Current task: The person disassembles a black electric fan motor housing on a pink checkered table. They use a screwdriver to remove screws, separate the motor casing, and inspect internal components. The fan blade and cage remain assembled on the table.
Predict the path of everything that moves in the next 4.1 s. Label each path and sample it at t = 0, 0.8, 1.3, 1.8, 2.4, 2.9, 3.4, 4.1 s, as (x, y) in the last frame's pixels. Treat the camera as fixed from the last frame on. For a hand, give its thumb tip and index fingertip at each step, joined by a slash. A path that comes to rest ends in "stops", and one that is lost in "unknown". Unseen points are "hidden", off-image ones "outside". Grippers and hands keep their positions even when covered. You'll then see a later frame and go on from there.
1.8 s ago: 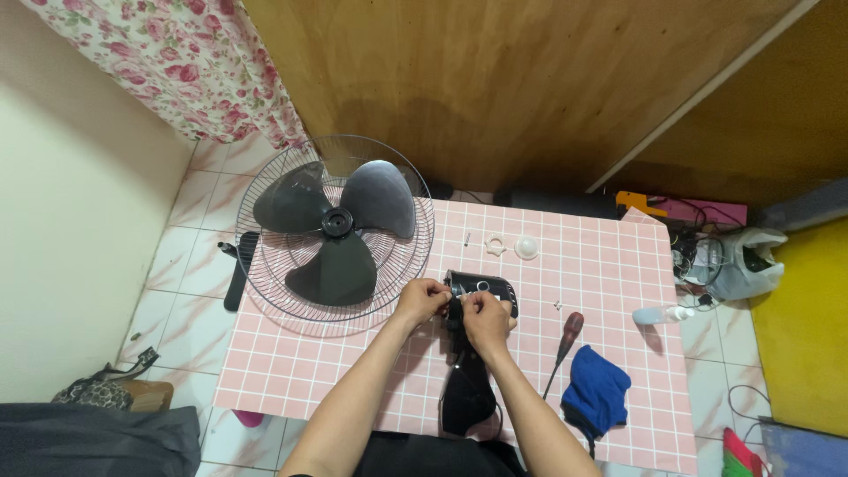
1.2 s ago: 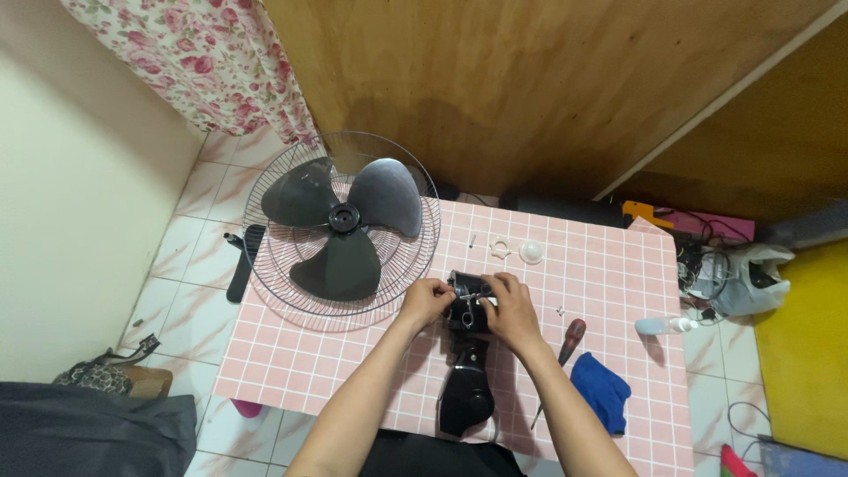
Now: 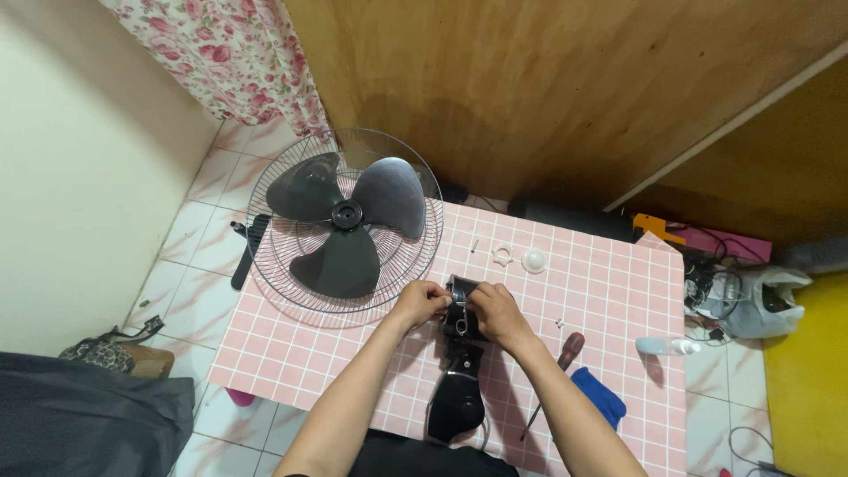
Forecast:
left hand: (449, 300)/(450, 300) (449, 299)/(450, 299) (453, 290)/(463, 274) (461, 291)/(460, 285) (458, 299)/(457, 288) (458, 299)/(455, 281) (454, 310)/(446, 306) (459, 304)/(449, 302)

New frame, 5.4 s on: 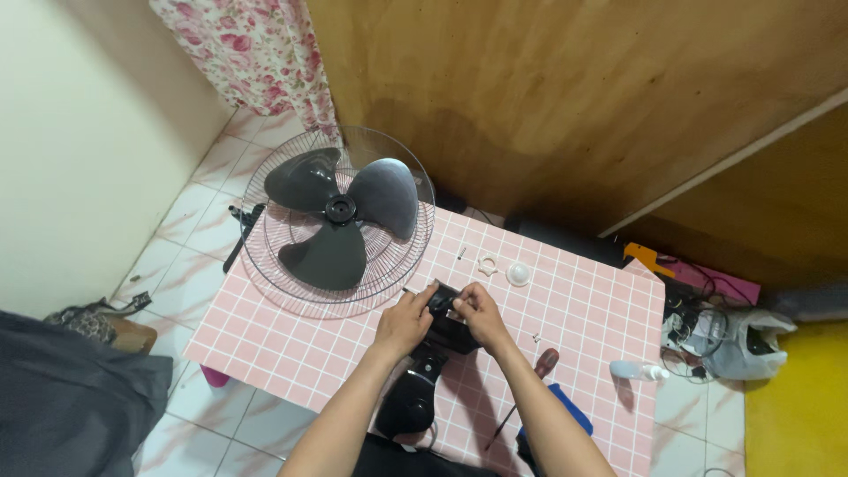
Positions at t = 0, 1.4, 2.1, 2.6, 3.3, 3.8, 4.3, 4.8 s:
black fan motor housing with base: (448, 325) (426, 323) (422, 324) (425, 320) (424, 330) (435, 326) stops
small metal scissors: hidden (474, 290) (473, 292) (471, 292) (472, 300) (416, 358) stops
left hand: (427, 313)/(435, 285) (404, 328)/(430, 296) (411, 332)/(423, 299) (418, 316)/(418, 291) (412, 315)/(424, 298) (412, 319)/(424, 301) (395, 324)/(425, 301) (392, 340)/(423, 303)
right hand: (456, 302)/(461, 299) (443, 301)/(460, 285) (440, 303)/(459, 288) (440, 305)/(457, 288) (451, 308)/(463, 299) (423, 350)/(426, 359) (428, 351)/(431, 352) (424, 348)/(424, 351)

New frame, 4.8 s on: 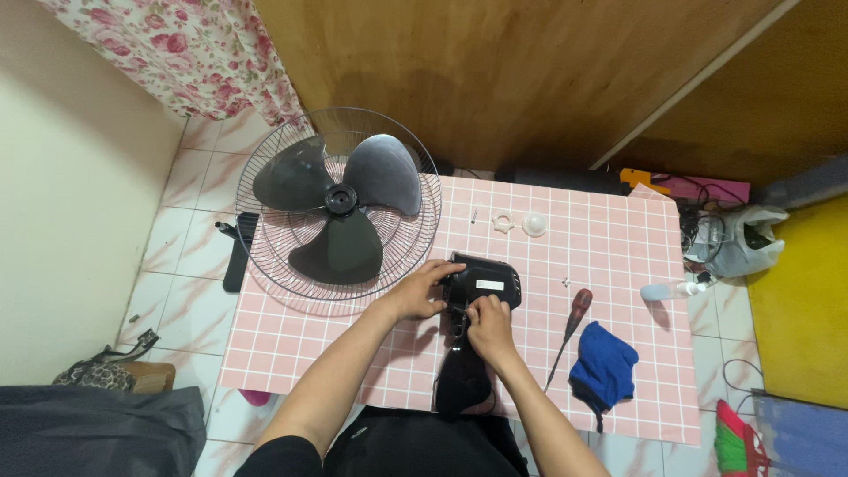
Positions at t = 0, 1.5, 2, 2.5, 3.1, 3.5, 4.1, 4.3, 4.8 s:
right hand: (471, 308)/(472, 312) (477, 325)/(468, 317) (480, 331)/(471, 316) (475, 326)/(464, 311) (470, 325)/(470, 317) (471, 328)/(472, 318) (475, 326)/(473, 321) (475, 327)/(473, 321) (470, 321)/(470, 318)

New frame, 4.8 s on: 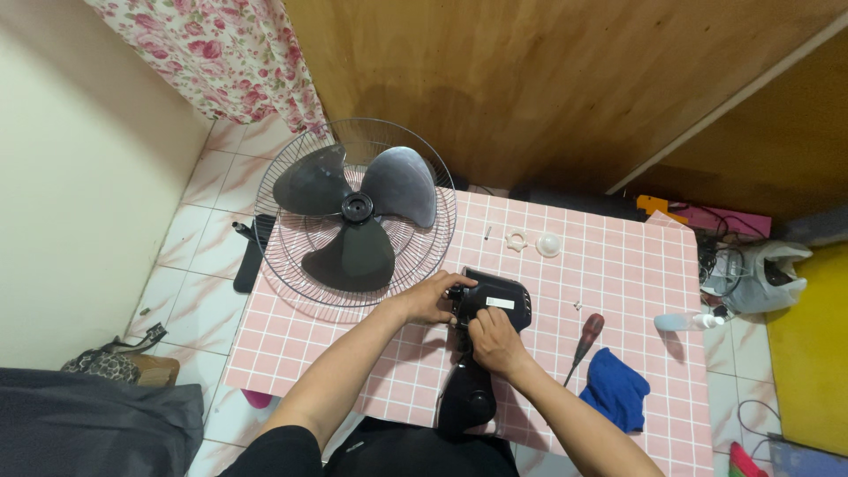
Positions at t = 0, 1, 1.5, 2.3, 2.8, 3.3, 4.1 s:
right hand: (477, 337)/(477, 333) (473, 332)/(476, 329) (472, 331)/(475, 329) (472, 328)/(476, 326) (473, 330)/(475, 324) (474, 329)/(477, 323) (463, 346)/(491, 316)

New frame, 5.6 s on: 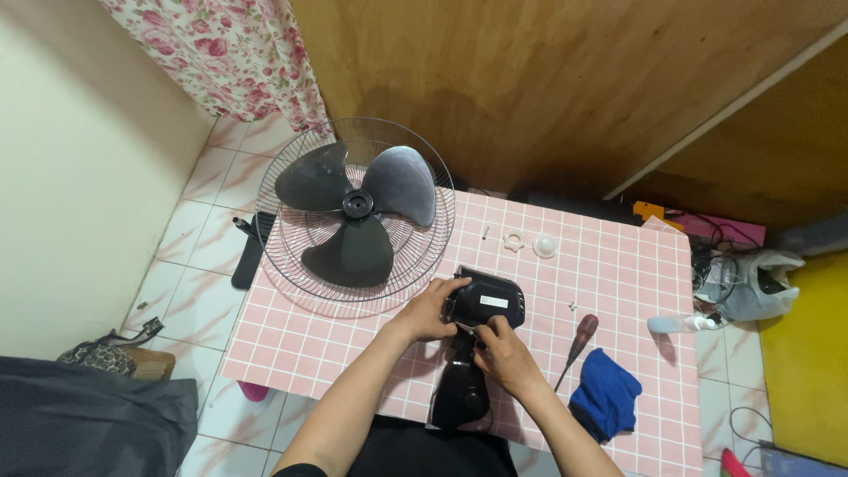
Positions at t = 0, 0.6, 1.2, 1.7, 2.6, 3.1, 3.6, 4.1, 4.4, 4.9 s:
left hand: (452, 331)/(469, 279) (462, 331)/(467, 278) (463, 332)/(468, 279) (457, 328)/(469, 277) (455, 324)/(465, 276) (458, 319)/(452, 263) (461, 327)/(450, 276) (455, 327)/(444, 303) stops
right hand: (477, 352)/(476, 331) (472, 336)/(476, 323) (478, 330)/(496, 326) (474, 325)/(493, 322) (470, 322)/(493, 324) (468, 326)/(491, 328) stops

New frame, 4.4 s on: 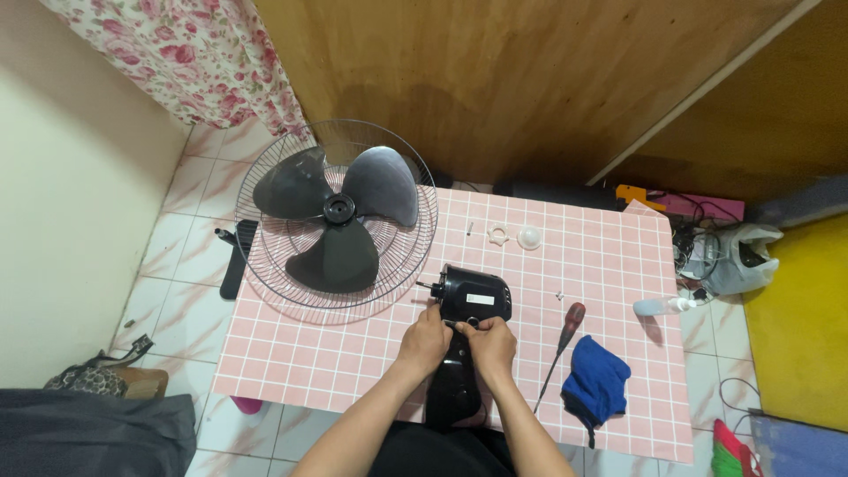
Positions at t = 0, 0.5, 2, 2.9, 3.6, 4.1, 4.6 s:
left hand: (446, 326)/(436, 306) (448, 326)/(434, 310) (431, 321)/(436, 313) (445, 323)/(420, 286) (443, 322)/(432, 281) stops

